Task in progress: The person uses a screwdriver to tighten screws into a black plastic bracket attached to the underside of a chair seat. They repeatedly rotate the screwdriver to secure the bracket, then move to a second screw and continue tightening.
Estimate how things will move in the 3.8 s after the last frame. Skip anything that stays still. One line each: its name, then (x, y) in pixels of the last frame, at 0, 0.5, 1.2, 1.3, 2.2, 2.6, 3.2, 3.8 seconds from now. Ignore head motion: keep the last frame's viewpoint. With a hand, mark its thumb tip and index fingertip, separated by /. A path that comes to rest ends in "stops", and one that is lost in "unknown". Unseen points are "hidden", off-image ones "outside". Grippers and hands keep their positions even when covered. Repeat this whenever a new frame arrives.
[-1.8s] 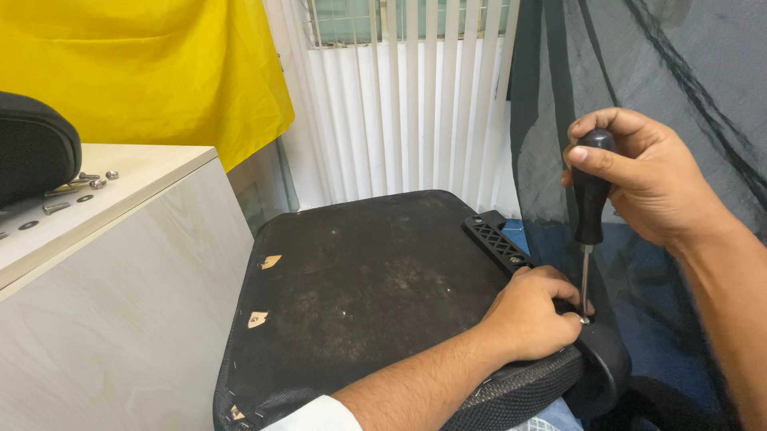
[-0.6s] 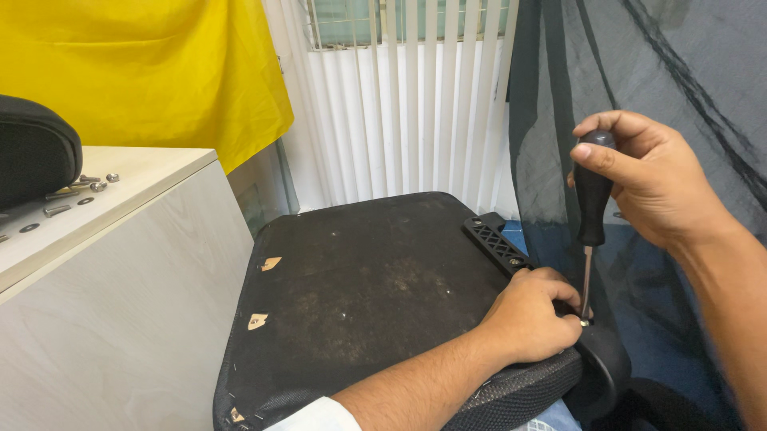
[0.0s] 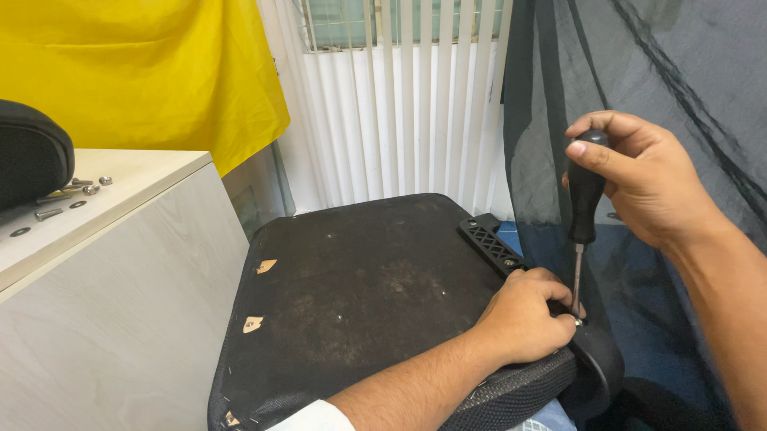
left hand: (570, 323)/(578, 319) (575, 324)/(579, 314) (574, 321)/(578, 315) (575, 321)/(575, 317) (587, 330)/(569, 315) (564, 320)/(573, 315) stops
right hand: (577, 147)/(569, 137) (583, 140)/(572, 132) (564, 157)/(558, 136) (563, 159)/(555, 139) (604, 143)/(579, 136) (580, 151)/(568, 135) (589, 146)/(576, 126) (612, 143)/(589, 124)

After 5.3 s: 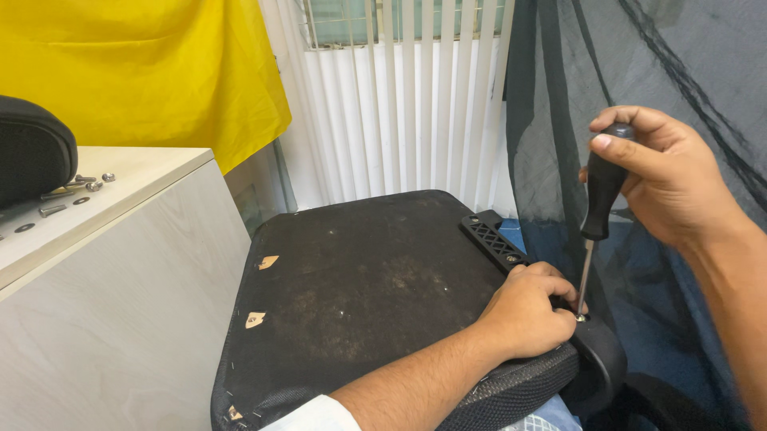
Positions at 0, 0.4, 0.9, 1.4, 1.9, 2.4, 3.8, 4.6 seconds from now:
right hand: (599, 140)/(591, 129) (628, 127)/(594, 128) (641, 126)/(609, 123) (606, 144)/(595, 113) (601, 143)/(601, 125) (606, 140)/(602, 129) (614, 139)/(605, 125) (646, 133)/(611, 128)

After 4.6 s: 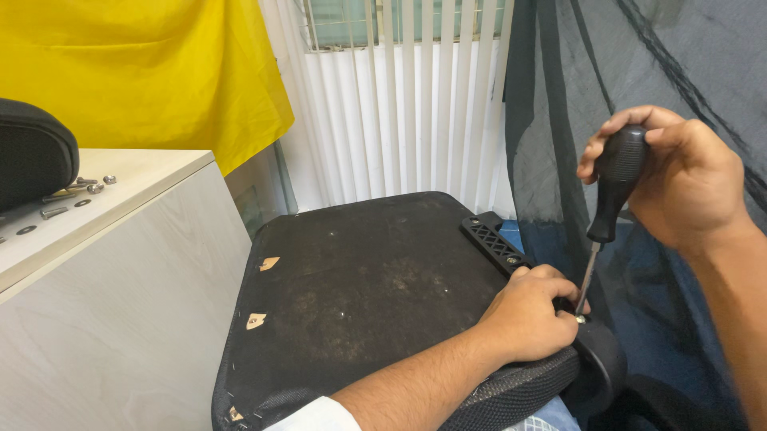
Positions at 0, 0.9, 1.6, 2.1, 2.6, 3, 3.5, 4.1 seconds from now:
left hand: (565, 321)/(580, 315) (571, 319)/(580, 308) (589, 304)/(580, 302) (592, 294)/(596, 292) (604, 263)/(608, 267) (604, 271)/(593, 263) (593, 270)/(604, 277) (599, 281)/(590, 276)
right hand: (646, 135)/(610, 130) (603, 143)/(593, 130) (608, 141)/(598, 126) (594, 145)/(590, 132) (617, 130)/(597, 124) (604, 146)/(597, 118) (631, 140)/(602, 123) (592, 143)/(590, 118)

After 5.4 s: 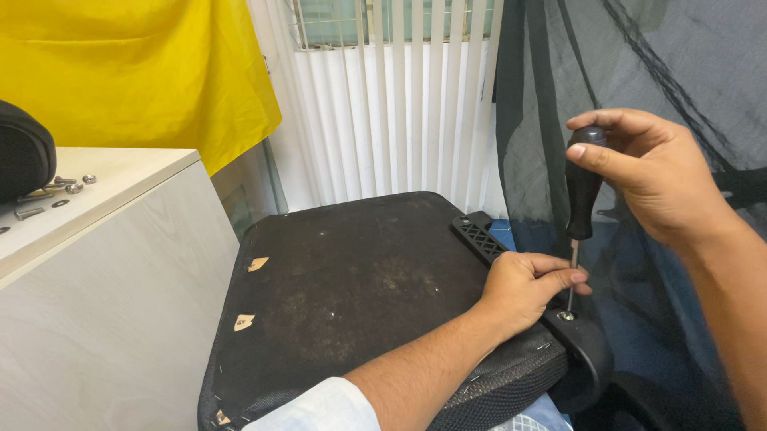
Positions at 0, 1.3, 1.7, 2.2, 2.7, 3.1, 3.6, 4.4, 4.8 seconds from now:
right hand: (580, 152)/(572, 128) (612, 139)/(583, 125) (591, 133)/(580, 120) (585, 146)/(574, 125) (581, 149)/(573, 125) (584, 149)/(579, 128) (587, 139)/(571, 123) (602, 138)/(588, 121) (577, 147)/(569, 125)

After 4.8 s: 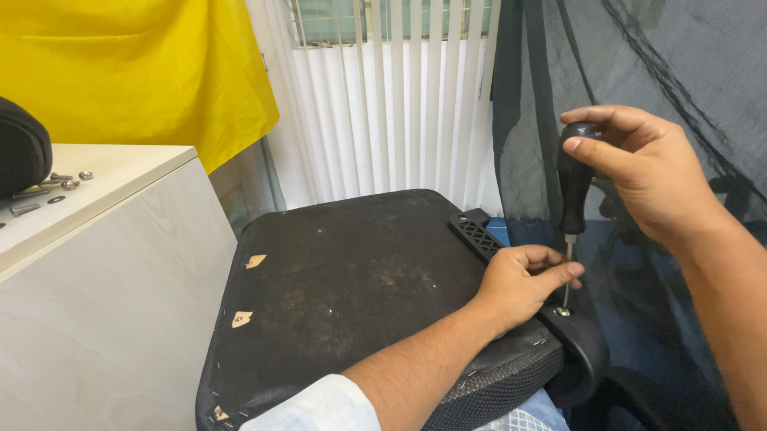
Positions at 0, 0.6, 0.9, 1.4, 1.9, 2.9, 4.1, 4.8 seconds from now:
left hand: (580, 267)/(580, 267) (583, 284)/(572, 275) (574, 265)/(588, 269) (577, 272)/(571, 269) (575, 267)/(581, 270) (583, 285)/(570, 278) (576, 280)/(564, 273) (583, 284)/(572, 275)
right hand: (571, 145)/(564, 123) (593, 138)/(578, 120) (574, 142)/(570, 126) (562, 151)/(561, 122) (578, 145)/(573, 123) (562, 150)/(561, 122) (581, 141)/(571, 120) (582, 144)/(568, 125)

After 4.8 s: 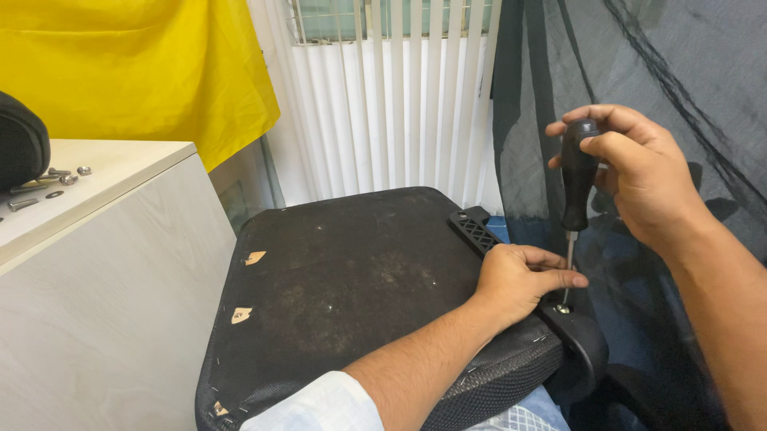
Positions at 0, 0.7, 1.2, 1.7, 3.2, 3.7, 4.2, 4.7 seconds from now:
black-handled screwdriver: (575, 210) (581, 210) (578, 210) (583, 209) (598, 205) (634, 216) (650, 227) (652, 254)
left hand: (583, 282)/(572, 273) (579, 283)/(572, 274) (573, 270)/(583, 269) (577, 280)/(566, 273) (554, 309)/(558, 301) (561, 309)/(566, 307) stops
right hand: (583, 142)/(568, 123) (567, 142)/(565, 124) (583, 128)/(571, 121) (605, 132)/(583, 122) (622, 144)/(621, 118) (671, 155)/(676, 130) (693, 175)/(710, 151) (710, 215)/(709, 214)

